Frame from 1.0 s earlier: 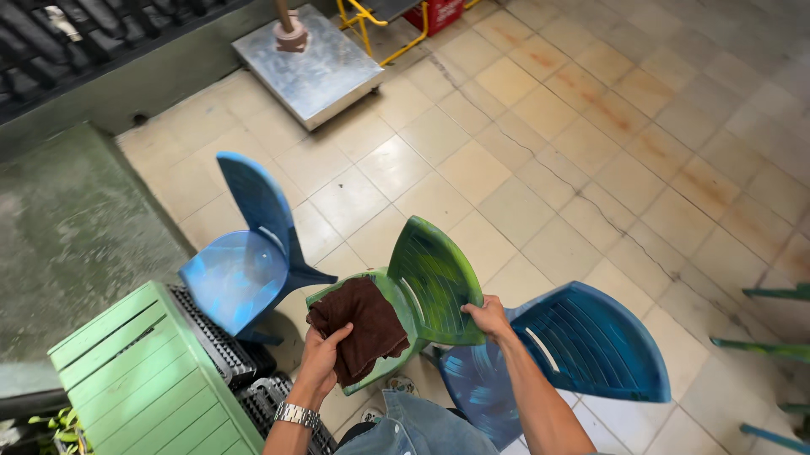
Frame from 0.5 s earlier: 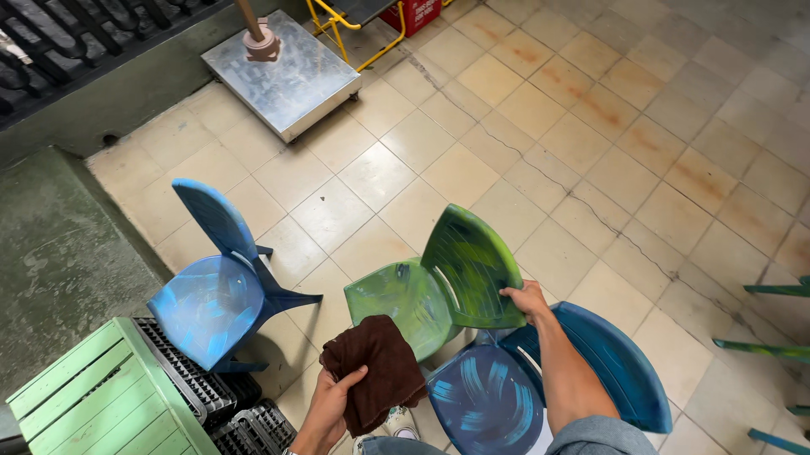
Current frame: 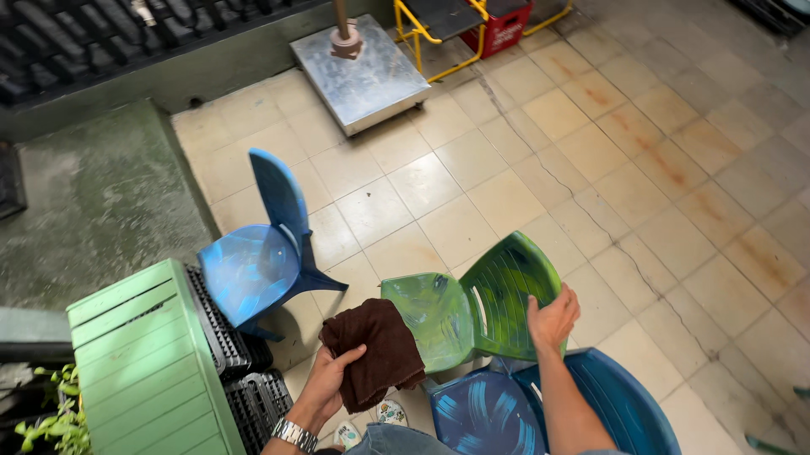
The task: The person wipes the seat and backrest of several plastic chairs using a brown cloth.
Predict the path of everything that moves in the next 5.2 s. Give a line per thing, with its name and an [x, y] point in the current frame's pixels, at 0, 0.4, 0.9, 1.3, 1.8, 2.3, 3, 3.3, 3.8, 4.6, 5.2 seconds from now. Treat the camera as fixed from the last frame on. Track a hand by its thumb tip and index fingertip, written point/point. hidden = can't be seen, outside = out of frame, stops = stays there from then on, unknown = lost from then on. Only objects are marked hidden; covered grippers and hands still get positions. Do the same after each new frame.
brown cloth: [373, 351] [270, 345] [175, 295] [170, 285] [161, 280] [225, 224] [312, 194] [312, 188] [270, 174] [56, 380] outside
green plastic chair: [471, 316] [375, 290] [375, 290] [375, 290] [375, 290] [375, 290] [375, 290] [375, 290] [375, 290] hidden hidden
light blue plastic chair: [268, 250] [268, 250] [268, 250] [267, 236] [286, 241] [328, 205] [426, 220] [428, 218] [418, 207] hidden hidden
left hand: [366, 346]/[367, 331] [250, 341]/[245, 322] [144, 298]/[141, 284] [155, 278]/[152, 270] [142, 274]/[139, 275] [216, 214]/[215, 209] [306, 186]/[308, 182] [307, 179]/[308, 173] [256, 167]/[256, 163] [37, 406]/[39, 415] outside
right hand: [525, 304]/[556, 292] [282, 299]/[278, 316] [177, 265]/[185, 257] [269, 205]/[286, 199] [305, 227]/[318, 224] [364, 193]/[372, 190] [460, 228]/[472, 233] [466, 222]/[484, 233] [454, 173]/[484, 173] [28, 355]/[41, 356] outside

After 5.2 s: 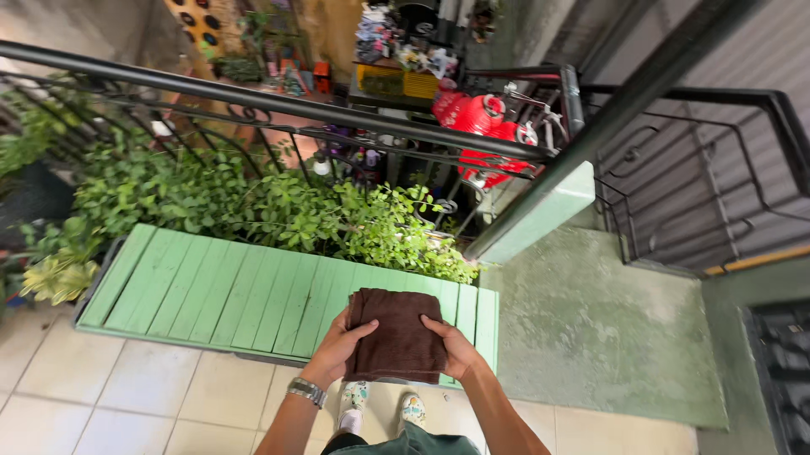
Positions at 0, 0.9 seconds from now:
brown cloth: [396, 335] [150, 313]
left hand: [377, 319]/[374, 305] [112, 293]/[126, 277]
right hand: [420, 315]/[408, 322] [168, 289]/[169, 295]

